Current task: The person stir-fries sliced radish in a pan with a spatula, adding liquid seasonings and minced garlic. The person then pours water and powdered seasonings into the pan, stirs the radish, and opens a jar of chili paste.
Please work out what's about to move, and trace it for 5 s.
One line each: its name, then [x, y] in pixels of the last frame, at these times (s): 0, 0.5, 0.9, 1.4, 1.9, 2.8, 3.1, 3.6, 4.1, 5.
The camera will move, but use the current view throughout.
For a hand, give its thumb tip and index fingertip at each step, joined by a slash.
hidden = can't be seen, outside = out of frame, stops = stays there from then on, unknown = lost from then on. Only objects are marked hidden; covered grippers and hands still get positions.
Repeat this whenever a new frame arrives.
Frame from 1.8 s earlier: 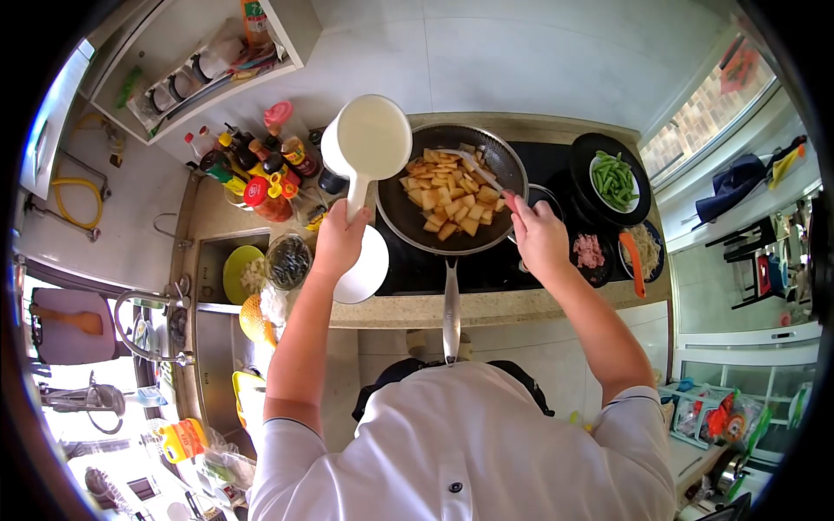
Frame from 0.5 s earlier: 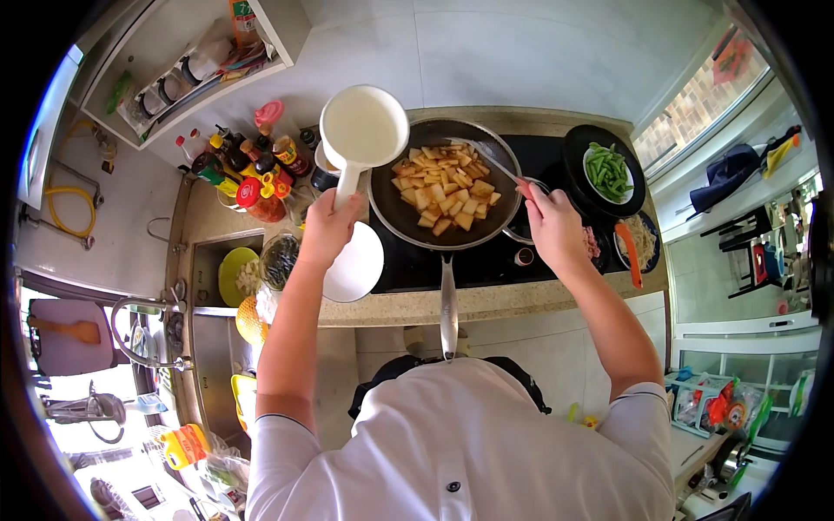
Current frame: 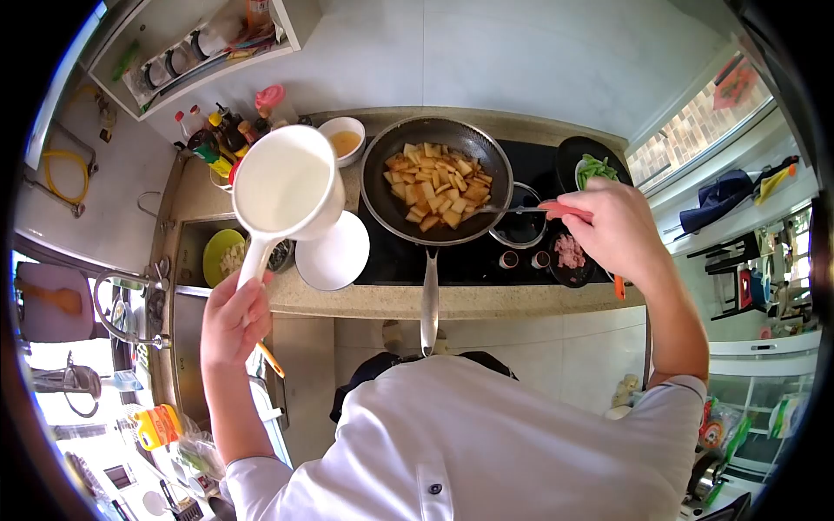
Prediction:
white plastic water scoop: [287, 186] [262, 236] [271, 190] [277, 179] [277, 170] [358, 130] [378, 123] [382, 121] [273, 151] [174, 194]
metal spatula with red handle: [515, 210] [424, 151] [483, 148] [509, 172] [490, 202] [465, 194] [468, 194] [471, 191] [458, 162] [468, 163]
left hand: [251, 280]/[267, 276] [245, 315]/[259, 310] [267, 271]/[280, 271] [272, 258]/[283, 258] [272, 250]/[283, 251] [342, 205]/[338, 209] [359, 198]/[348, 196] [363, 193]/[351, 191] [258, 236]/[273, 237] [178, 219]/[184, 218]
right hand: [569, 215]/[564, 212] [474, 160]/[468, 155] [521, 163]/[518, 152] [537, 175]/[561, 190] [538, 197]/[539, 201] [531, 219]/[526, 233] [528, 219]/[525, 234] [530, 216]/[526, 230] [488, 194]/[488, 180] [488, 185]/[494, 170]

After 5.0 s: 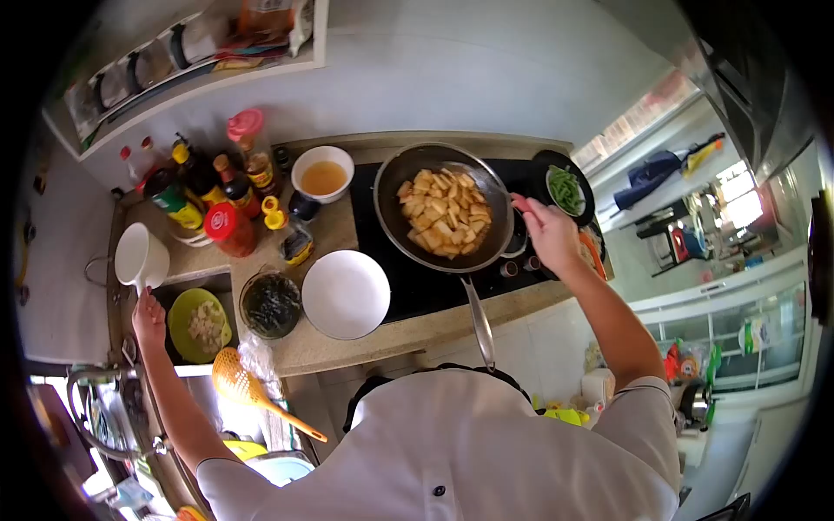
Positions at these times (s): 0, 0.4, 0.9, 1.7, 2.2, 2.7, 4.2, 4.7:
white plastic water scoop: [139, 258] [143, 232] stops
metal spatula with red handle: [506, 195] [503, 211] [472, 231] [482, 165] [517, 205] [493, 218] [512, 219] [512, 219]
seasoning box with hinged lid: [198, 39] [198, 39] [198, 39] [198, 39] [198, 39] [198, 39] [414, 305] [451, 315]
small white seasoning spoon: hidden hidden hidden hidden hidden hidden [443, 285] [499, 313]
left hand: [143, 289]/[148, 286] [145, 255]/[151, 254] [129, 275]/[146, 285] [496, 319]/[487, 335] [488, 322]/[476, 332] [370, 264]/[370, 277] [410, 365]/[409, 359] [467, 360]/[452, 334]
right hand: [528, 214]/[529, 200] [534, 232]/[534, 235] [506, 233]/[509, 234] [535, 175]/[526, 165] [555, 232]/[554, 225] [547, 245]/[552, 231] [481, 283]/[475, 254] [518, 310]/[525, 306]

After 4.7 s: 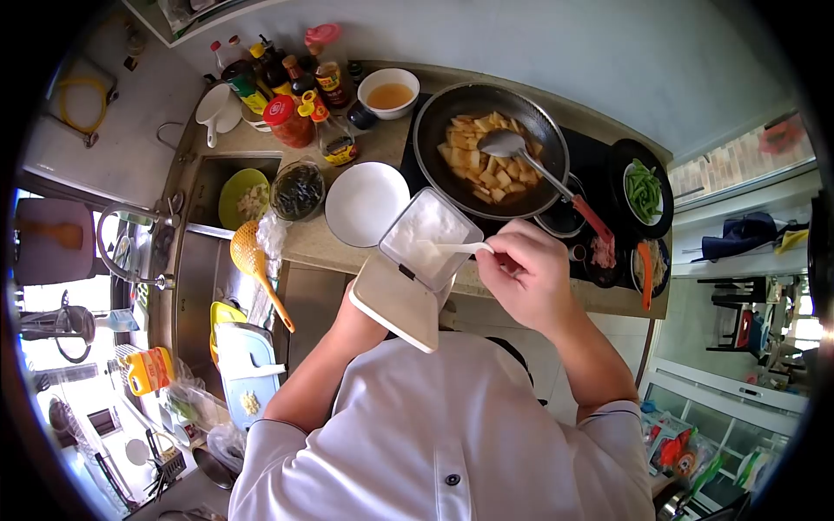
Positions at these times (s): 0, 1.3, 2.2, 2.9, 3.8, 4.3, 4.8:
metal spatula with red handle: [545, 175] [545, 175] [552, 208] [572, 160] [559, 150] [547, 157] [362, 130]
seasoning box with hinged lid: [427, 244] [400, 231] outside stops
left hand: [418, 296]/[414, 261] [375, 269]/[380, 266] outside outside/[226, 2] [218, 198]/[221, 197] [280, 261]/[289, 269] [302, 132]/[268, 118]
right hand: [479, 256]/[489, 255] [467, 242]/[471, 244] [594, 248]/[601, 253] [613, 176]/[615, 178] [591, 182]/[590, 178] [585, 183]/[597, 161] [296, 224]/[287, 187]

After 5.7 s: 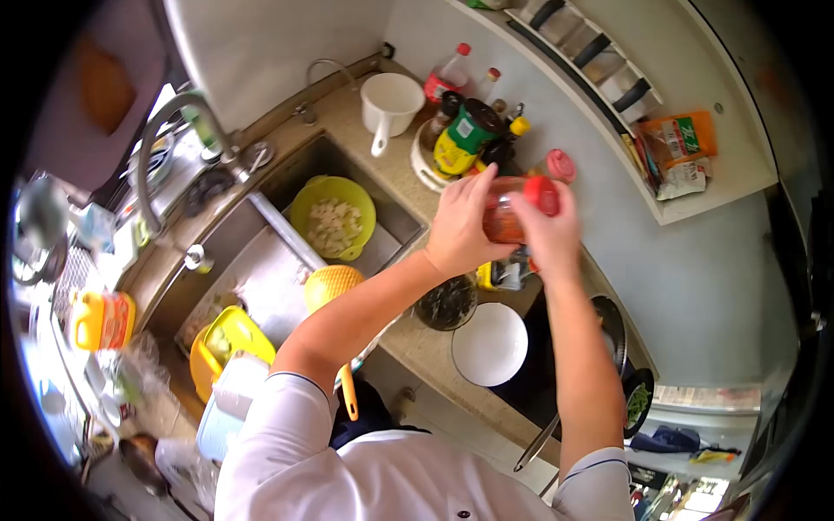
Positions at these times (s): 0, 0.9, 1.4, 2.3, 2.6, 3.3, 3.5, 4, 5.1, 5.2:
glass jar of chili paste: [508, 212] outside [233, 509] [206, 517] outside outside outside outside stops
red jar lid: [542, 198] outside outside [288, 413] stops
left hand: [511, 244]/[494, 167] outside/[256, 485] [210, 481]/[226, 457] [185, 520]/[186, 500] outside/[190, 513] outside outside outside outside outside
right hand: [516, 193]/[536, 182] outside/[297, 502] outside/[194, 516] [253, 412]/[277, 387] [105, 471]/[104, 467] unknown

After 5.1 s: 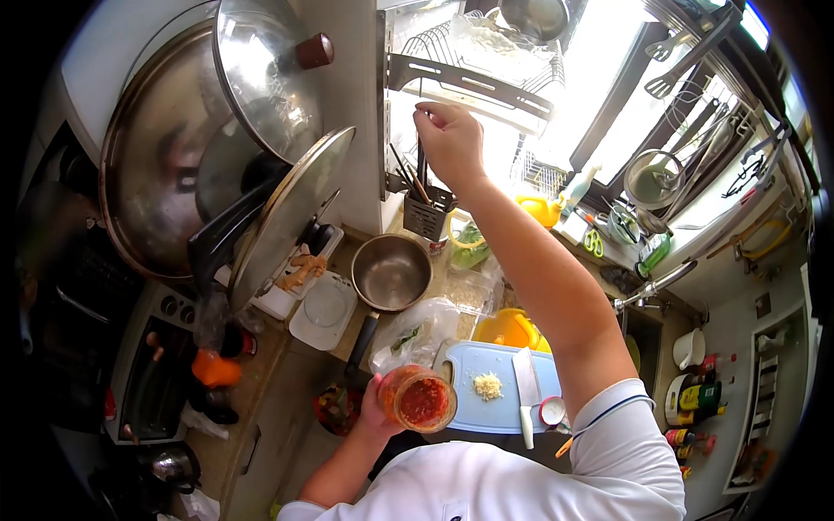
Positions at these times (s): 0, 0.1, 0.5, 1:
glass jar of chili paste: [418, 399] [421, 398] [428, 395] [496, 392]
pair of black chopsticks: [421, 146] [420, 143] [471, 99] [621, 482]
left hand: [371, 371]/[417, 367] [374, 370]/[419, 367] [384, 368]/[431, 364] [470, 350]/[509, 365]
right hand: [418, 117]/[420, 110] [419, 108]/[420, 103] [544, 36]/[529, 40] [684, 397]/[674, 400]

